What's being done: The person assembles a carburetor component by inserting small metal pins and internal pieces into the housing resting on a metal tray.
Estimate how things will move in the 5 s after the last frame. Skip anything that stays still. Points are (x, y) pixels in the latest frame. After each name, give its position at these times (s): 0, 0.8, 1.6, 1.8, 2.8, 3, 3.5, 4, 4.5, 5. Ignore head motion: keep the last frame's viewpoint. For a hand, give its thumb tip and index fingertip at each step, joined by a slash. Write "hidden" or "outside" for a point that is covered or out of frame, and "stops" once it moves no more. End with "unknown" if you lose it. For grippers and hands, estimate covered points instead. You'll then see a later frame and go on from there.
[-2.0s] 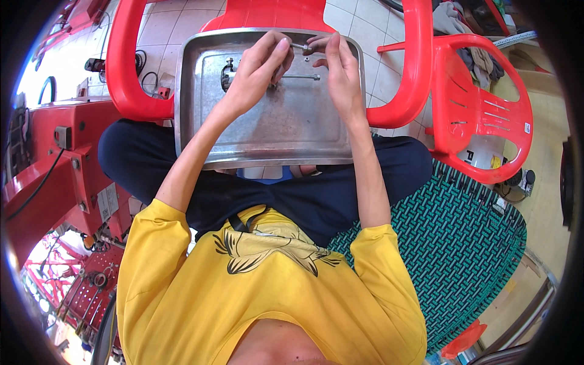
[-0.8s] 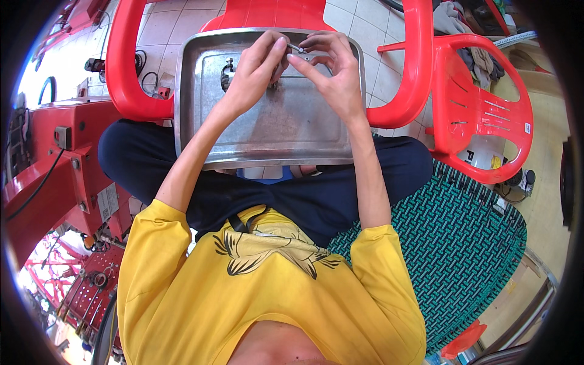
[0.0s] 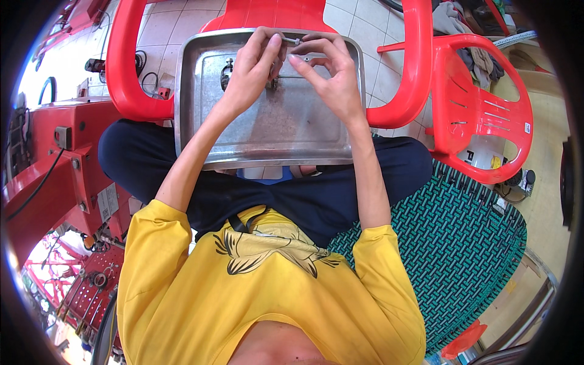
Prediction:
silver bolt: (290, 40) (296, 46) (300, 48) (297, 48) (294, 50) (292, 50) (293, 51) (294, 53) stops
small hex nut: (297, 42) (303, 48) (307, 48) (305, 48) (302, 50) (300, 51) (300, 51) (301, 54) stops
left hand: (278, 40)/(284, 45) (284, 40)/(285, 57) (291, 44)/(291, 58) (287, 42)/(286, 65) (284, 39)/(283, 65) (282, 34)/(276, 67) (287, 40)/(278, 65) (289, 43)/(278, 66) stops

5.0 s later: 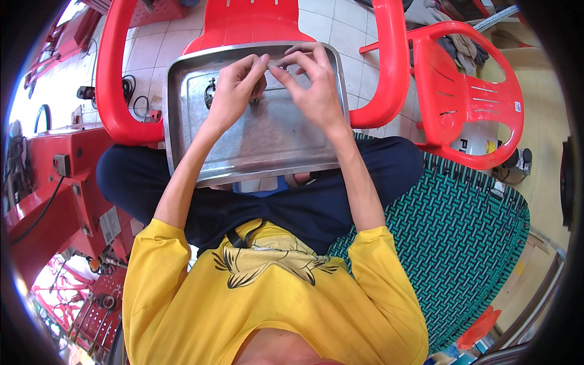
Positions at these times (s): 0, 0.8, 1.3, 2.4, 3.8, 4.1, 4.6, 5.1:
silver bolt: (274, 67) (280, 66) (267, 68) (266, 71) (281, 109) (291, 128) (291, 127) (295, 115)
small hex nut: (280, 67) (287, 69) hidden hidden (301, 87) stops
short grey bolt: hidden hidden (305, 73) (305, 73) (305, 73) (305, 73) (305, 65) (311, 44)
left hand: (267, 58)/(261, 82) (271, 61)/(271, 74) (262, 55)/(253, 86) (265, 56)/(252, 88) (291, 115)/(288, 110) (287, 134)/(291, 126) (288, 130)/(295, 119) (298, 118)/(300, 104)
right hand: (272, 72)/(280, 66) (283, 74)/(293, 64) (277, 72)/(286, 60) (276, 74)/(283, 62) (311, 82)/(315, 75) (312, 77)/(321, 71) (309, 73)/(321, 74) (314, 50)/(313, 39)

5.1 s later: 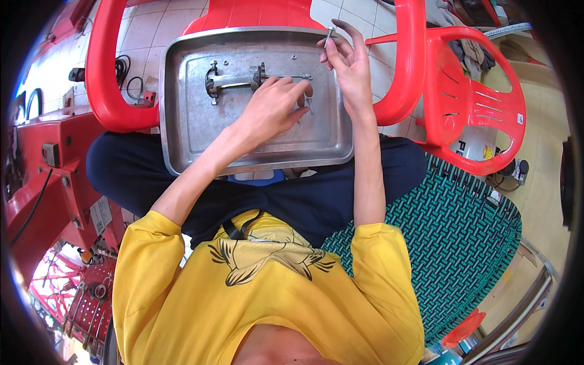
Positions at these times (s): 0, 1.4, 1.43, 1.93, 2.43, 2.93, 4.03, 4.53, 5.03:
small hex nut: (310, 78) (310, 78) (310, 78) (310, 78) (310, 78) (310, 76) (311, 76) (293, 64) (292, 63)
short grey bolt: (329, 35) (316, 72) (316, 72) (317, 73) (326, 65) (318, 72) hidden (297, 62) (295, 64)
left hand: (304, 110)/(307, 95) (284, 67)/(275, 48) (284, 67)/(275, 48) (285, 68)/(276, 51) (284, 67)/(275, 50) (286, 67)/(277, 50) (284, 67)/(275, 50) (294, 75)/(289, 53) (282, 68)/(282, 57)
right hand: (329, 41)/(328, 28) (316, 74)/(317, 66) (316, 75)/(317, 67) (313, 77)/(315, 69) (322, 69)/(324, 60) (314, 74)/(318, 66) (314, 73)/(320, 70) (297, 68)/(293, 59) (297, 68)/(292, 58)

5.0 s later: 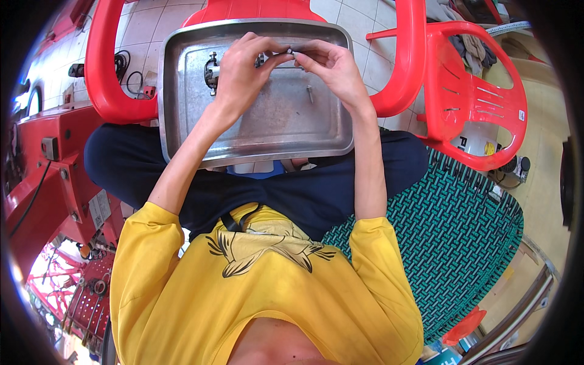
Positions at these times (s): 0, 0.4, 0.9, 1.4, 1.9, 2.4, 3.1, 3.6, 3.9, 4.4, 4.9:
small hex nut: (290, 52) (290, 55) (289, 54) (288, 54) (287, 55) (286, 54) (284, 55) (286, 57) (289, 57) (288, 49) (290, 69)
short grey bolt: (294, 53) (294, 55) (294, 53) (293, 52) (293, 52) (293, 52) (291, 53) (291, 55) (295, 54) (301, 52) (310, 52)
left hand: (281, 59)/(281, 48) (282, 60)/(282, 49) (284, 62)/(280, 53) (289, 61)/(281, 53) (287, 62)/(282, 51) (284, 60)/(282, 48) (287, 61)/(276, 53) (289, 63)/(278, 55) (287, 63)/(282, 53) (283, 55)/(281, 46) (288, 76)/(287, 65)
right hand: (296, 59)/(291, 49) (297, 59)/(294, 47) (298, 55)/(300, 39) (299, 54)/(297, 41) (300, 53)/(299, 40) (299, 51)/(305, 37) (297, 55)/(299, 44) (291, 56)/(308, 57) (294, 52)/(309, 55) (300, 51)/(303, 41) (307, 56)/(312, 45)

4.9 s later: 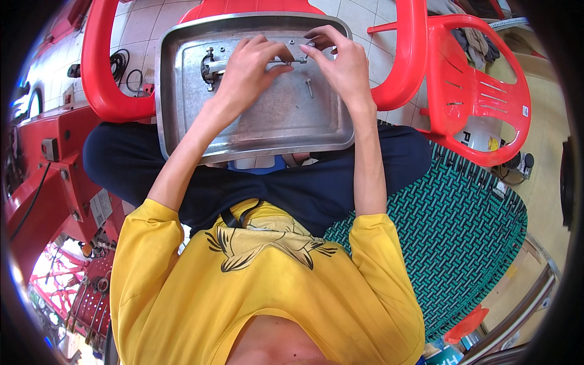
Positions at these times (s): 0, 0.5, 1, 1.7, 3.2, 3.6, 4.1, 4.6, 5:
metal housing with sprocket and long rod: (231, 67) (231, 67) (231, 67) (232, 64) (236, 58) (237, 56) (238, 57) (245, 50) (249, 23)
small hex nut: (288, 63) (289, 78) (290, 94) stops
short grey bolt: (309, 45) (318, 55) (316, 63) stops
silver hex-head clamp screw: (210, 50) (210, 50) (210, 50) hidden hidden hidden hidden (228, 27) outside
left hand: (287, 70)/(286, 59) (287, 94)/(291, 85) (288, 73)/(290, 61) (262, 77)/(262, 44) (235, 31)/(210, 29) (234, 35)/(209, 44) (226, 34)/(210, 42) (224, 28)/(215, 31) (215, 11)/(218, 3)
right hand: (306, 49)/(311, 38) (315, 60)/(323, 50) (319, 68)/(324, 57) (303, 58)/(309, 54) (299, 76)/(303, 68) (301, 70)/(305, 71) (299, 74)/(304, 68) (307, 67)/(315, 62) (326, 37)/(324, 46)

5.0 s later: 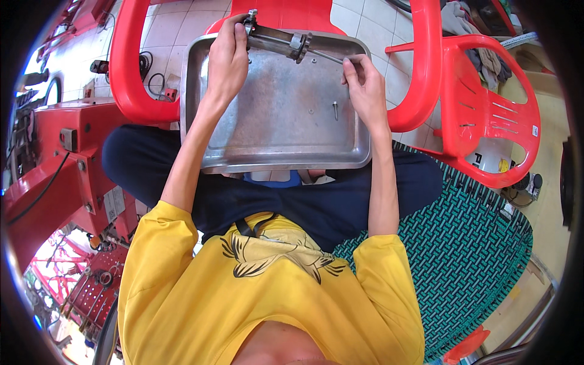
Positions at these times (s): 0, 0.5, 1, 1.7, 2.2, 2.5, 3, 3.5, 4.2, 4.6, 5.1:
metal housing with sprocket and long rod: (275, 40) (277, 42) (260, 40) (270, 39) (292, 66) (297, 65) (293, 58) (291, 63) (296, 68) (298, 66) (284, 56)
silver hex-head clamp screw: (253, 14) (261, 11) (249, 6) (295, 4) (327, 65) (325, 62) (326, 56) (325, 56) (332, 67) (334, 65) (322, 52)
left hand: (242, 26)/(245, 18) (243, 23)/(249, 12) (240, 17)/(235, 8) (266, 36)/outside (302, 97)/(273, 17) (303, 94)/(289, 29) (299, 84)/(296, 37) (298, 84)/(293, 42) (303, 83)/(300, 47) (306, 83)/(301, 46) (297, 73)/(294, 38)
right hand: (346, 58)/(344, 66) (344, 60)/(330, 84) (321, 74)/(314, 84) (299, 84)/(295, 92) (346, 50)/(331, 67) (327, 55)/(327, 68) (324, 61)/(332, 55) (318, 64)/(326, 55) (327, 62)/(332, 60) (329, 64)/(336, 59) (327, 56)/(330, 47)

